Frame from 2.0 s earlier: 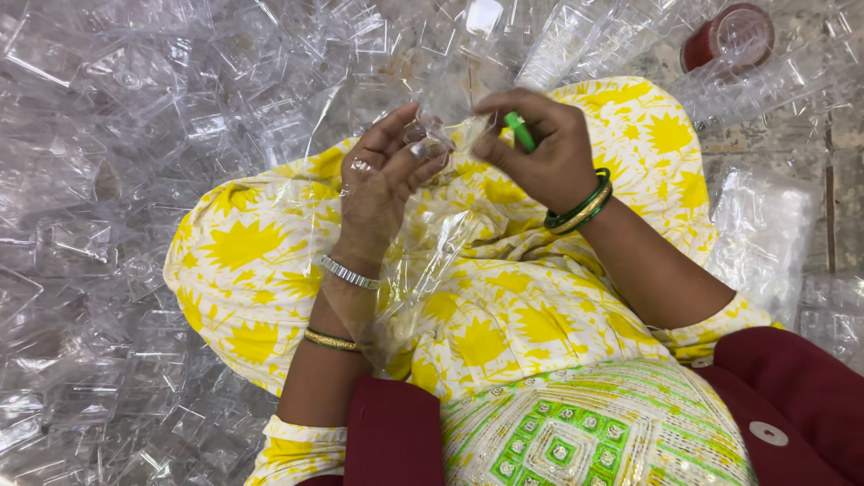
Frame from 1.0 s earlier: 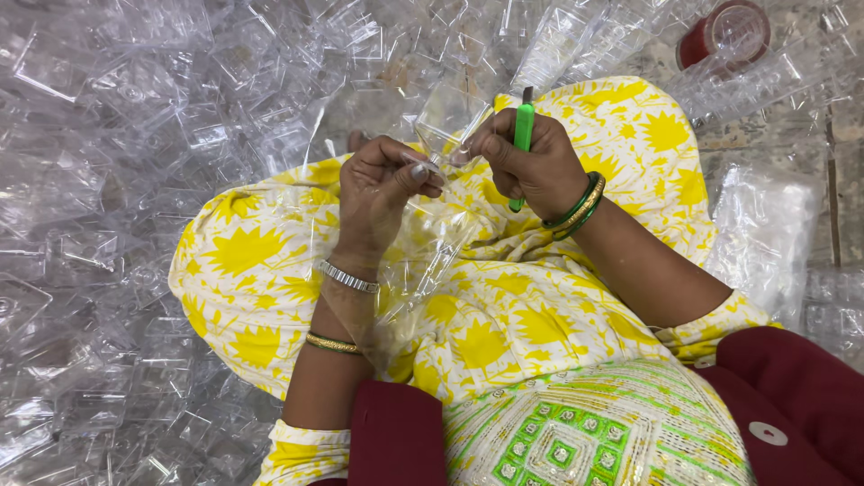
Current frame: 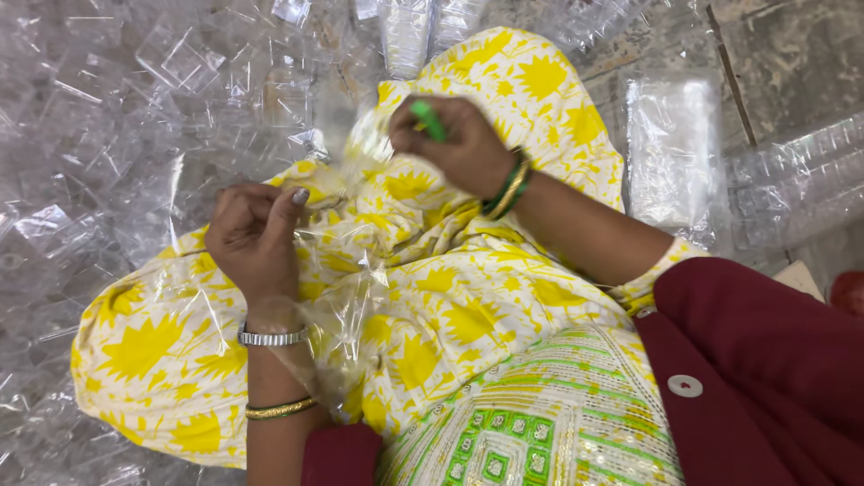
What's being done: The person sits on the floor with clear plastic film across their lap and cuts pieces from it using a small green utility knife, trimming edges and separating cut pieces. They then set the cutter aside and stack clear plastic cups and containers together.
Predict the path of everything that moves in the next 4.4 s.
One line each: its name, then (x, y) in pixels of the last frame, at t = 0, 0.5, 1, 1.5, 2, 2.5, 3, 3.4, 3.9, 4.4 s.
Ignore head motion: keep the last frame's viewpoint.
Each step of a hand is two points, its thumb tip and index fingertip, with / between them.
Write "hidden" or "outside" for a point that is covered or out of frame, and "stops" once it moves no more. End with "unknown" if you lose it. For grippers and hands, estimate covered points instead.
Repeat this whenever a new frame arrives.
green utility knife: (427, 120) (640, 8) (375, 77) (324, 69) (346, 102) (331, 111) (344, 104) (324, 124) (328, 132) (330, 103)
clear plastic film: (331, 304) (317, 303) (340, 295) (355, 293) (350, 297) (338, 295) (342, 293) (342, 299) (277, 298) (277, 299)
small clear plastic container: hidden hidden hidden (293, 104) (275, 148) (279, 161) (278, 162) (296, 190) (286, 186) (293, 186)
left hand: (296, 191)/(282, 197) (244, 182)/(203, 162) (242, 187)/(177, 155) (262, 172)/(211, 150) (267, 172)/(246, 135) (235, 197)/(254, 133) (224, 191)/(256, 136) (223, 186)/(307, 159) (211, 182)/(289, 156) (223, 174)/(297, 153)
right hand: (404, 139)/(405, 135) (637, 7)/outside (375, 77)/(368, 69) (312, 93)/(305, 88) (309, 147)/(303, 131) (334, 102)/(346, 124) (345, 108)/(355, 136) (323, 118)/(341, 129) (326, 128)/(345, 142) (335, 97)/(356, 134)

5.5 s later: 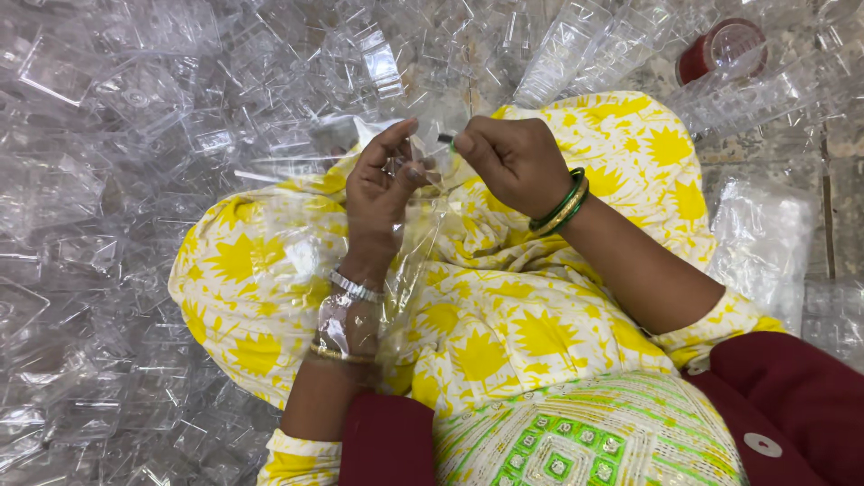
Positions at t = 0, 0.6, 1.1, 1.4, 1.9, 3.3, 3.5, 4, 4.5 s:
green utility knife: (451, 140) (508, 110) (510, 111) (498, 121) (492, 126) (512, 133) (491, 167) (464, 180) (458, 192)
clear plastic film: (365, 270) (398, 286) (413, 298) (420, 290) (422, 285) (393, 280) stops
small clear plastic container: (423, 149) (450, 149) (449, 145) (442, 144) (441, 135) (432, 159) (409, 155) (419, 159) (411, 152)
left hand: (423, 168)/(414, 124) (402, 160)/(424, 156) (430, 169)/(424, 149) (422, 160)/(424, 138) (442, 180)/(420, 151) (391, 151)/(427, 125) (408, 162)/(406, 124) (437, 174)/(405, 115) (436, 171)/(398, 117)
right hand: (464, 133)/(476, 153) (470, 127)/(464, 118) (474, 124)/(477, 117) (468, 131)/(471, 128) (468, 141)/(489, 121) (473, 152)/(483, 138) (461, 197)/(495, 178) (432, 211)/(477, 186) (429, 209)/(479, 201)

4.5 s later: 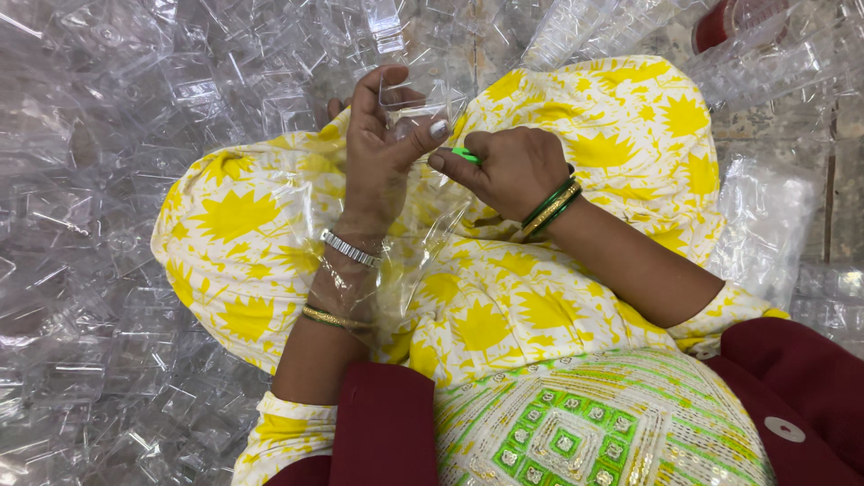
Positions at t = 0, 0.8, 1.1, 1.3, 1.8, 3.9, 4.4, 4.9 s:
green utility knife: (463, 155) (471, 146) (473, 151) (504, 124) (487, 113) hidden hidden (832, 48)
clear plastic film: (391, 250) (417, 274) (423, 274) (434, 257) (432, 243) (396, 282) (401, 283) (401, 259)
small clear plastic container: (416, 108) (423, 110) (419, 106) (414, 106) (433, 104) hidden hidden hidden
left hand: (442, 130)/(402, 69) (446, 135)/(408, 73) (440, 126)/(399, 72) (429, 121)/(393, 75) (457, 140)/(412, 84) (385, 129)/(378, 96) (379, 128)/(376, 105) (378, 114)/(385, 116)
right hand: (432, 172)/(484, 166) (437, 173)/(489, 164) (440, 172)/(489, 175) (455, 145)/(464, 133) (458, 137)/(468, 133) unknown

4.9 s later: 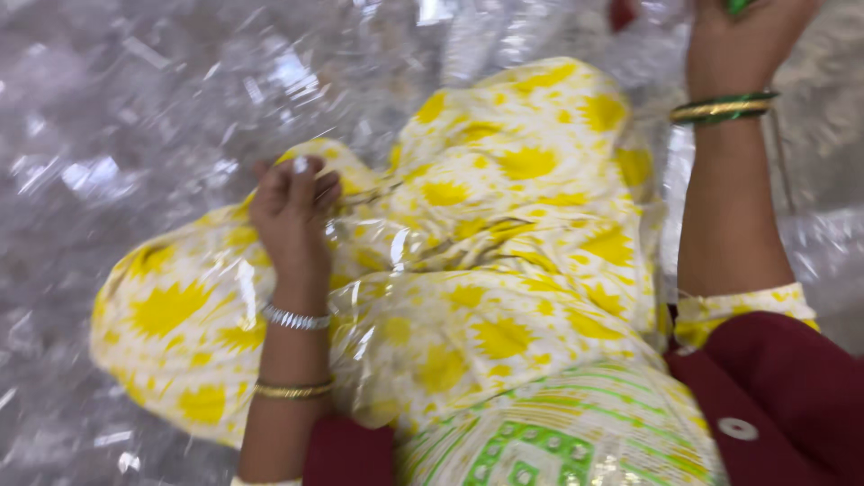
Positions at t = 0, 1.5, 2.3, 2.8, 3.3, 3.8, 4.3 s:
green utility knife: (736, 5) (428, 121) (373, 128) (419, 159) (417, 121) (406, 132) (405, 151)
small clear plastic container: hidden (368, 130) (364, 161) (366, 167) (358, 139) (351, 149) (348, 148)
left hand: (301, 167)/(310, 166) (347, 175)/(309, 109) (392, 184)/(365, 138) (395, 186)/(369, 141) (388, 181)/(337, 118) (377, 182)/(309, 126) (370, 179)/(308, 125)
right hand: (694, 4)/outside (392, 97)/(372, 112) (368, 190)/(384, 122) (395, 196)/(430, 154) (386, 168)/(432, 130) (370, 176)/(422, 150) (378, 173)/(424, 171)

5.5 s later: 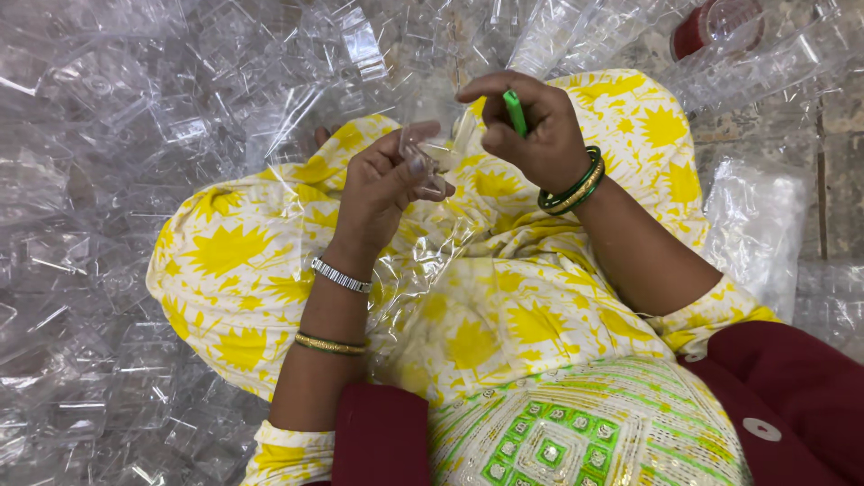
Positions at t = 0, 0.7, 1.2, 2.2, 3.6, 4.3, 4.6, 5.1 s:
green utility knife: (516, 112) (488, 113) (440, 170) (448, 161) (440, 45) (485, 87) (493, 103) (463, 140)
clear plastic film: (412, 277) (401, 270) (394, 273) (398, 264) (403, 280) (409, 267) (415, 274) (420, 274)
small clear plastic container: (439, 139) (406, 133) (394, 135) (394, 137) hidden hidden hidden hidden
small clear plastic container: hidden hidden hidden hidden hidden (402, 123) (405, 119) (403, 142)
left hand: (418, 163)/(432, 131) (352, 121)/(394, 92) (375, 130)/(375, 86) (369, 135)/(351, 99) (354, 123)/(352, 111) (366, 122)/(384, 131) (349, 126)/(395, 172) (387, 124)/(405, 102)
right hand: (485, 140)/(473, 109) (461, 137)/(470, 125) (409, 198)/(455, 183) (421, 160)/(445, 178) (457, 58)/(450, 28) (445, 80)/(432, 87) (448, 105)/(437, 110) (433, 148)/(421, 139)

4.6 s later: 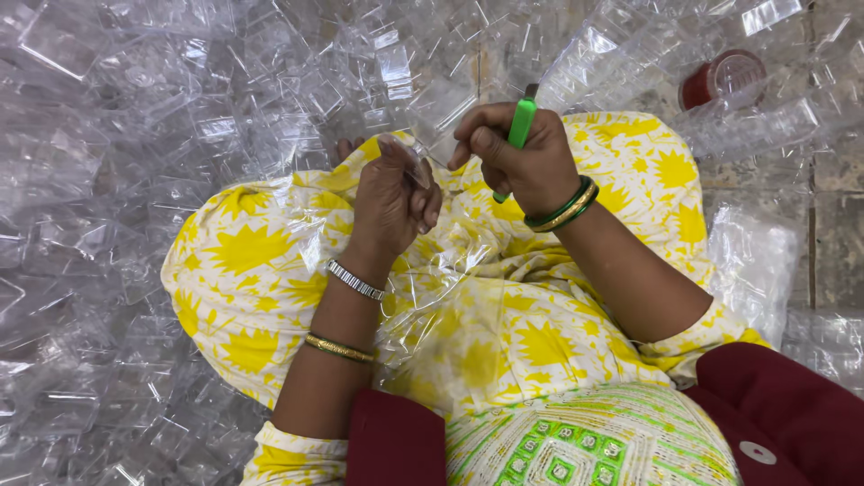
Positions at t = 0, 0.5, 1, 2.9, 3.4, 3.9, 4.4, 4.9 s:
green utility knife: (518, 135) (486, 167) (449, 182) hidden (475, 99) (466, 125) (487, 120) (497, 122)
clear plastic film: (425, 290) (430, 292) (425, 303) (422, 301) (422, 294) (394, 279) (402, 277) (399, 287)
small clear plastic container: (432, 142) (427, 163) (405, 171) hidden hidden hidden hidden hidden
small clear plastic container: hidden hidden hidden hidden hidden (487, 78) (443, 138) (456, 153)
left hand: (378, 142)/(415, 190) (415, 144)/(431, 125) (342, 139)/(411, 126) (357, 140)/(391, 129) (355, 141)/(376, 132) (383, 146)/(386, 133) (400, 141)/(421, 132) (394, 143)/(427, 160)
right hand: (475, 132)/(464, 136) (456, 171)/(447, 162) (420, 224)/(462, 190) unknown

